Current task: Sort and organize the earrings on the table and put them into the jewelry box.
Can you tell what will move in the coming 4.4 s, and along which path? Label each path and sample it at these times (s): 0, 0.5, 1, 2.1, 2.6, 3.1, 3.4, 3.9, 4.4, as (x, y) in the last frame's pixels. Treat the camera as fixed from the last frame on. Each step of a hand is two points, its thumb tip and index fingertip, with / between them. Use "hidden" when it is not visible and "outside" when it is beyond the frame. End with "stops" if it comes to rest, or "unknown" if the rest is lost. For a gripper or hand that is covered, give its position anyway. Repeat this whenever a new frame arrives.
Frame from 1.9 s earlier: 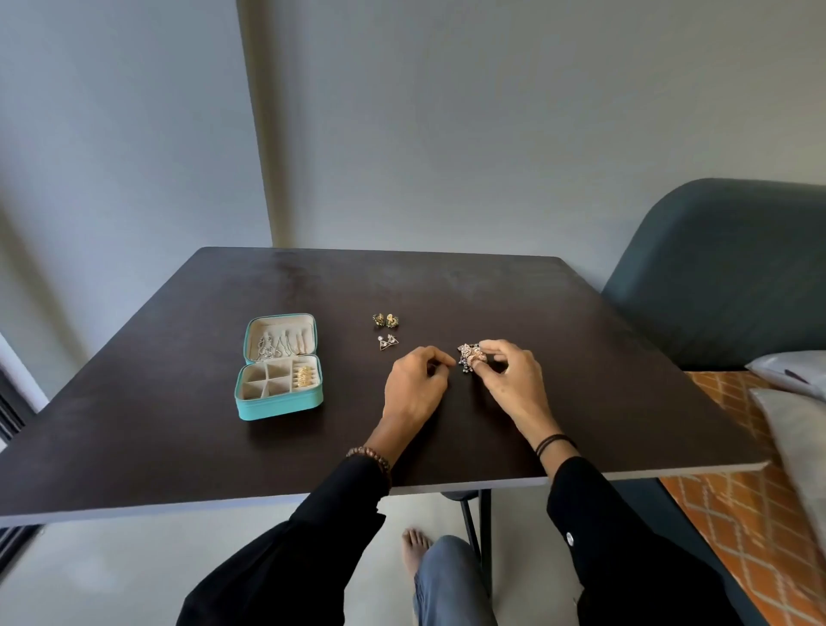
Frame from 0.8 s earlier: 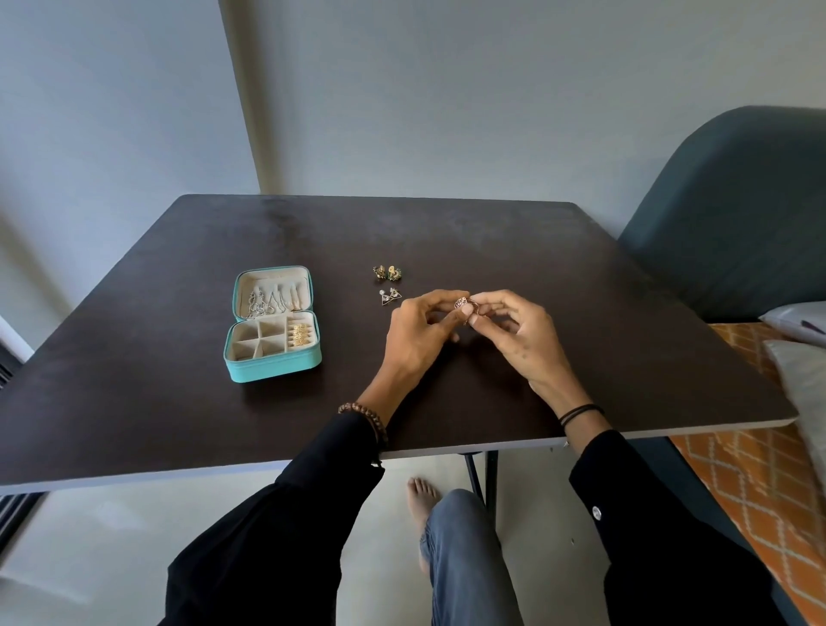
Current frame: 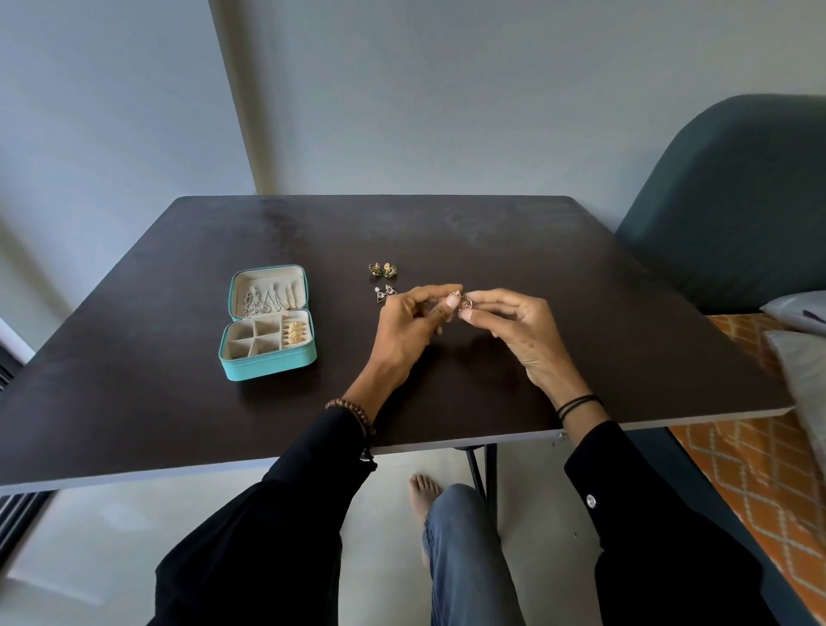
rose-gold bell earring: (457, 302) (461, 315) (459, 314) (458, 314) (441, 341) (414, 339) (405, 343) (408, 336) (403, 333)
rose-gold bell earring: (467, 305) (474, 306) (493, 316) (477, 307) (469, 342) (437, 340) (433, 344) (428, 339) (427, 333)
left hand: (453, 299)/(455, 292) (460, 306)/(465, 300) (452, 296)/(455, 298) (448, 298)/(456, 300) (438, 320)/(451, 323) (409, 314)/(421, 316) (406, 317)/(415, 319) (398, 307)/(414, 326) (405, 332)/(402, 321)
right hand: (466, 313)/(467, 297) (478, 304)/(480, 303) (485, 306)/(499, 311) (470, 309)/(480, 298) (454, 331)/(460, 321) (482, 294)/(436, 316) (477, 295)/(430, 321) (407, 354)/(416, 330) (423, 340)/(425, 319)

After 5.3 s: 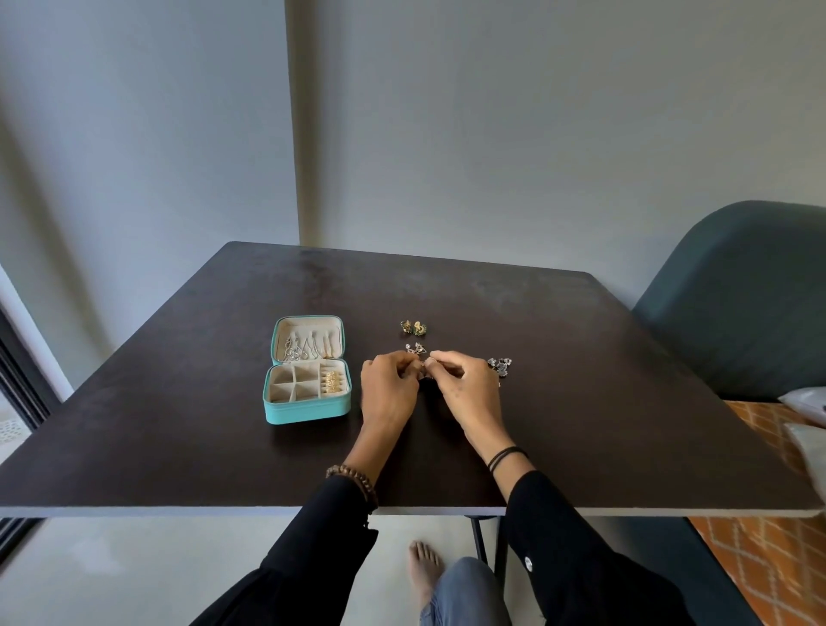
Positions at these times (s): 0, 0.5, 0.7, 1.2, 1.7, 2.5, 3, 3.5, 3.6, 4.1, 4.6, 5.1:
long dark silver earring: (493, 364) (493, 364) (493, 364) (493, 364) (497, 369) (527, 362) (531, 358) (525, 368) (530, 375) (524, 389) (500, 391) (455, 389)
long dark silver earring: (503, 367) (503, 367) (503, 367) (503, 367) (503, 367) (503, 367) (516, 369) (524, 371) (524, 373) (520, 388) (490, 413) (429, 404)
left hand: (415, 362)/(419, 358) (391, 367)/(398, 357) (391, 379)/(398, 362) (466, 406)/(476, 392) (477, 374)/(483, 363) (473, 369)/(485, 363) (507, 367)/(498, 350) (504, 354)/(498, 354) (502, 351)/(498, 351) (493, 374)/(496, 369) (488, 355)/(495, 378) (454, 363)/(446, 351)
right hand: (431, 360)/(432, 352) (450, 363)/(445, 355) (451, 376)/(449, 364) (512, 391)/(513, 380) (505, 367)/(504, 364) (539, 348)/(537, 343) (543, 349)/(540, 345) (529, 347)/(529, 344) (527, 349)/(529, 345) (527, 370)/(522, 364) (502, 363)/(498, 361) (456, 363)/(449, 359)

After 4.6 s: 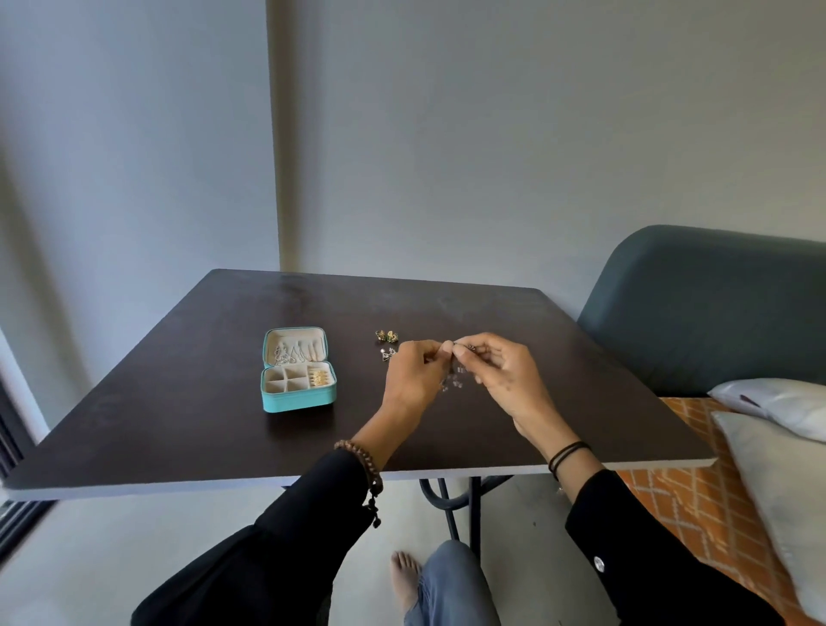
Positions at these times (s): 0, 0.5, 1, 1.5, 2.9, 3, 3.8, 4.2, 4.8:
long dark silver earring: (457, 370) (421, 369) (413, 374) (409, 370) (309, 350) (298, 348) (285, 367) (286, 367) (281, 380)
long dark silver earring: (445, 376) (401, 362) (374, 371) (360, 362) (276, 353) (274, 352) (271, 369) (274, 369) (273, 381)
left hand: (447, 345)/(454, 363) (419, 347)/(413, 340) (385, 342)/(389, 340) (361, 326)/(381, 332) (275, 327)/(279, 325) (269, 325)/(272, 324) (269, 353)/(271, 355) (268, 353)/(275, 353) (267, 368)/(271, 367)
right hand: (457, 348)/(454, 347) (421, 348)/(415, 346) (412, 340)/(413, 347) (425, 319)/(403, 343) (309, 335)/(307, 332) (297, 330)/(295, 329) (285, 355)/(281, 357) (287, 357)/(284, 354) (283, 368)/(276, 362)

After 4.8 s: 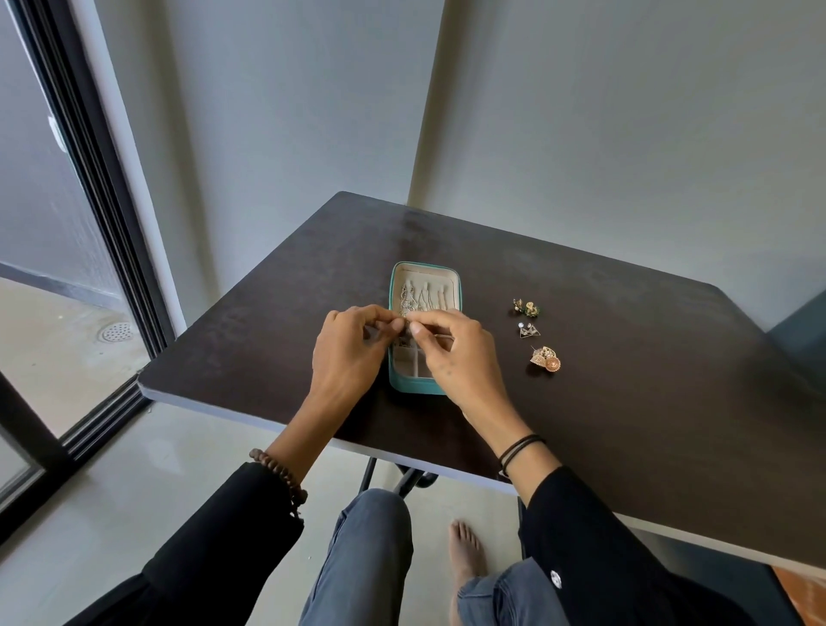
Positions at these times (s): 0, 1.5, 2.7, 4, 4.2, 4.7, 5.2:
rose-gold bell earring: (538, 358) hidden (539, 342) (537, 336) (548, 347) (555, 345) (554, 375)
rose-gold bell earring: (551, 361) hidden (568, 356) (549, 344) (557, 351) (570, 351) (578, 383)
left hand: (398, 319)/(400, 317) (552, 344)/(550, 339) (532, 344)/(538, 328) (537, 338)/(543, 320) (547, 344)/(556, 335) (554, 349)/(561, 336) (557, 355)/(575, 356)
right hand: (416, 323)/(407, 313) (549, 363)/(548, 351) (593, 361)/(575, 349) (558, 354)/(558, 344) (563, 352)/(562, 344) (562, 356)/(569, 344) (591, 370)/(584, 360)

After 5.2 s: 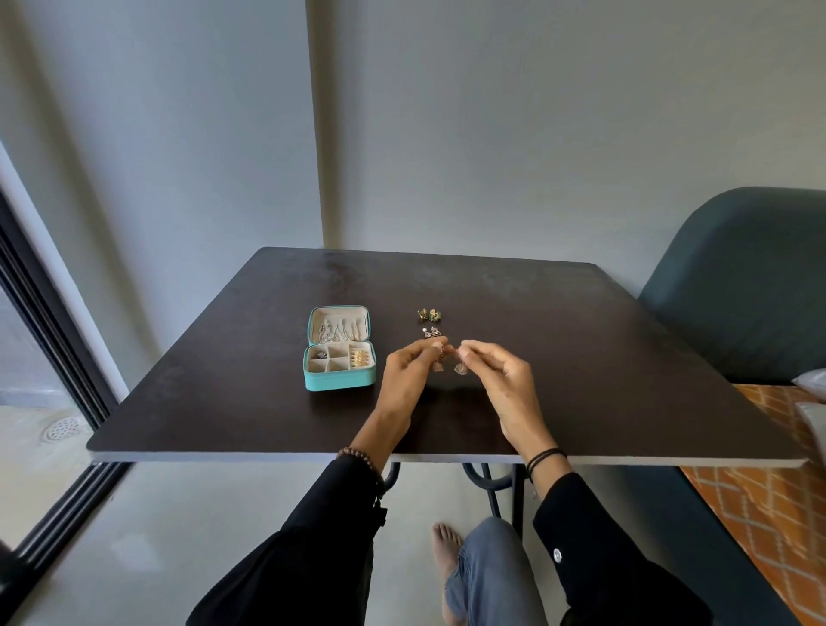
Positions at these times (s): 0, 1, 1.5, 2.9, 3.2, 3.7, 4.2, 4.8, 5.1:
rose-gold bell earring: (438, 361) (422, 332) (323, 315) (338, 356) stops
rose-gold bell earring: (461, 364) (420, 365) (351, 327) (345, 354) stops
left hand: (438, 346)/(452, 343) (419, 342)/(428, 321) (324, 323)/(325, 301) (323, 354)/(340, 339) (316, 349)/(339, 330) (398, 322)/(417, 316) (425, 324)/(421, 322) (423, 331)/(421, 325) (437, 337)/(432, 329)
right hand: (465, 351)/(462, 345) (417, 358)/(418, 343) (347, 332)/(353, 318) (358, 347)/(354, 335) (375, 340)/(367, 328) (452, 334)/(447, 327) (434, 324)/(440, 327) (449, 337)/(445, 333) (461, 340)/(451, 332)

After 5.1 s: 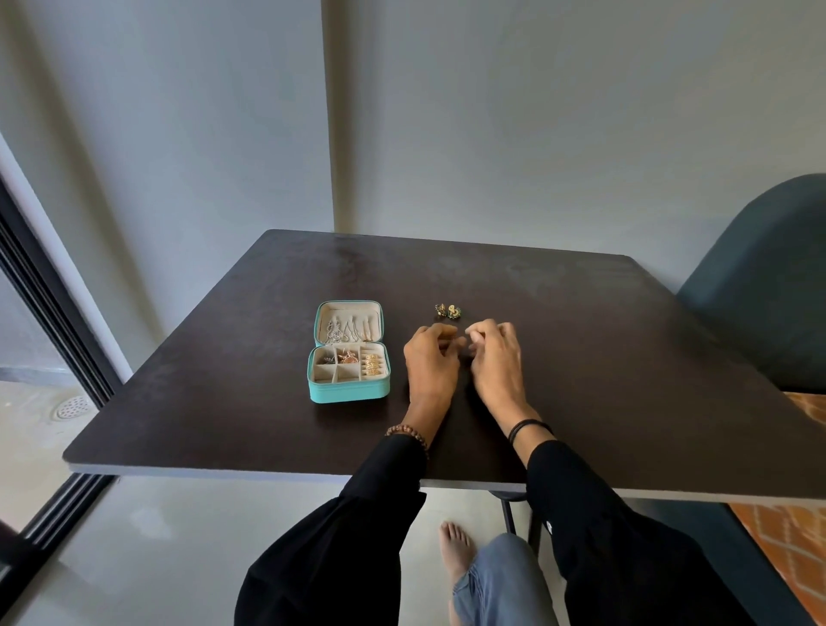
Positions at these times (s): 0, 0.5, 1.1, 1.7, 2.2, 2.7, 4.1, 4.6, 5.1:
small silver earring: (456, 341) (471, 353) (473, 353) (475, 353) (477, 355) (486, 373) (312, 374) (318, 390) hidden
small silver earring: (470, 339) (483, 350) (489, 352) (495, 354) (496, 354) (496, 364) (334, 373) (324, 390) hidden
left hand: (456, 340)/(451, 330) (475, 353)/(463, 339) (486, 348)/(485, 346) (470, 327)/(486, 337) (472, 343)/(486, 337) (495, 371)/(495, 360) (314, 361)/(316, 348) (310, 366)/(321, 353) (363, 340)/(373, 333)
right hand: (483, 343)/(472, 333) (484, 352)/(482, 343) (486, 347)/(482, 335) (507, 341)/(491, 339) (523, 338)/(493, 338) (494, 362)/(495, 348) (343, 380)/(336, 372) (355, 374)/(346, 368) (391, 359)/(387, 351)

